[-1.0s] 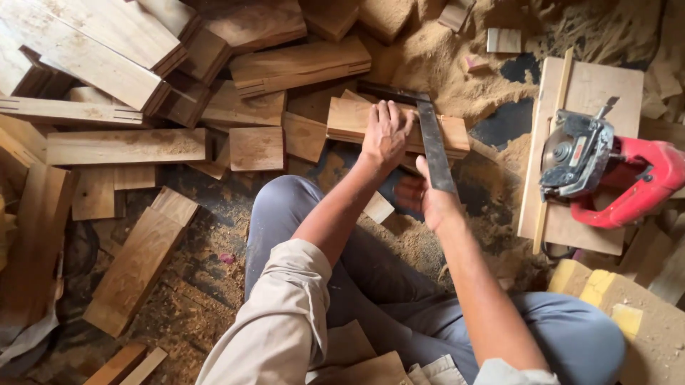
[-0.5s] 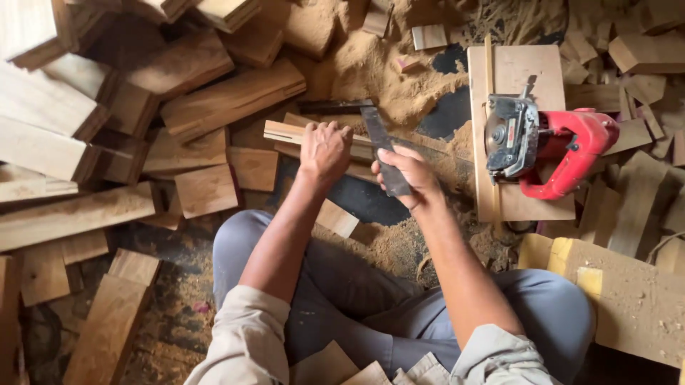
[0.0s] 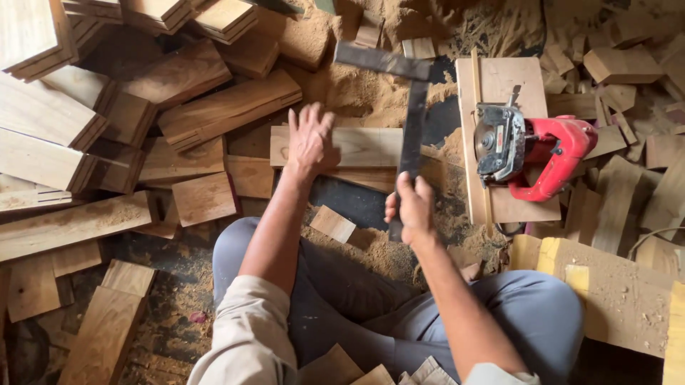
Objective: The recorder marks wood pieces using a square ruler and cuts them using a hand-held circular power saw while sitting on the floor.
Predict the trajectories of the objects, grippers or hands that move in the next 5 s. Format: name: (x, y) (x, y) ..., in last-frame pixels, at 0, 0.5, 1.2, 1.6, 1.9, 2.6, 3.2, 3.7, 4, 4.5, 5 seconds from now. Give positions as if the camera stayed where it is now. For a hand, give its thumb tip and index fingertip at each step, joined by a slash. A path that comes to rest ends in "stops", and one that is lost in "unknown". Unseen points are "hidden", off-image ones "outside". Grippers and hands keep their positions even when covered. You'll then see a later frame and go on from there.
light wooden plank with slotted end: (340, 148) (333, 149) (332, 149) (333, 151) (333, 152) (330, 149) (327, 149) (325, 149) (323, 148) (318, 149) (316, 148)
dark metal square ruler: (413, 123) (365, 160) (362, 173) (363, 175) (365, 176) (363, 175) (363, 175) (362, 174) stops
red circular saw with wooden base plate: (520, 145) (520, 145) (522, 142) (511, 153) (444, 179) (421, 183) (417, 180) (417, 175) (415, 171) (408, 158) (405, 145)
left hand: (341, 144)/(332, 115) (343, 137)/(341, 100) (352, 130)/(331, 108) (355, 133)/(334, 112) (357, 133)/(337, 113) (356, 128)/(332, 113) (356, 127)/(332, 114) (354, 127)/(331, 114) (353, 127)/(330, 113) stops
right hand: (405, 172)/(401, 182) (369, 196)/(363, 209) (564, 125)/(567, 118) (537, 141)/(542, 135) (469, 180)/(467, 187) (436, 191)/(434, 194) (436, 187)/(433, 192) (436, 181)/(435, 182) (434, 173)/(432, 178) (430, 157)/(429, 162) (428, 143)/(430, 152)

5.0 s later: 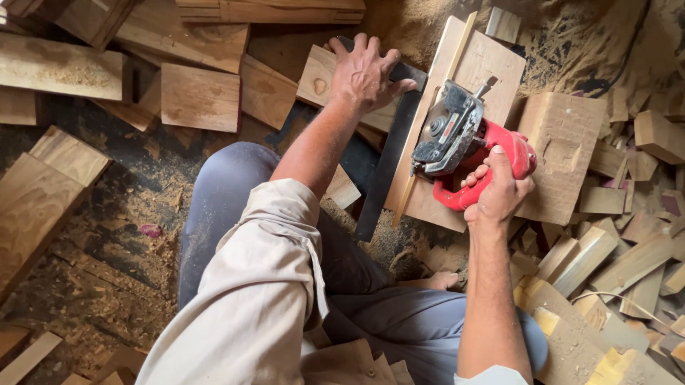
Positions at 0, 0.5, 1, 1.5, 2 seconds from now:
red circular saw with wooden base plate: (463, 136) (465, 122) (479, 85) (528, 123) (585, 177)
right hand: (498, 148)/(492, 157) (506, 131)/(498, 144) (520, 84)/(517, 97) (591, 132)/(579, 144) (635, 195)/(623, 199)

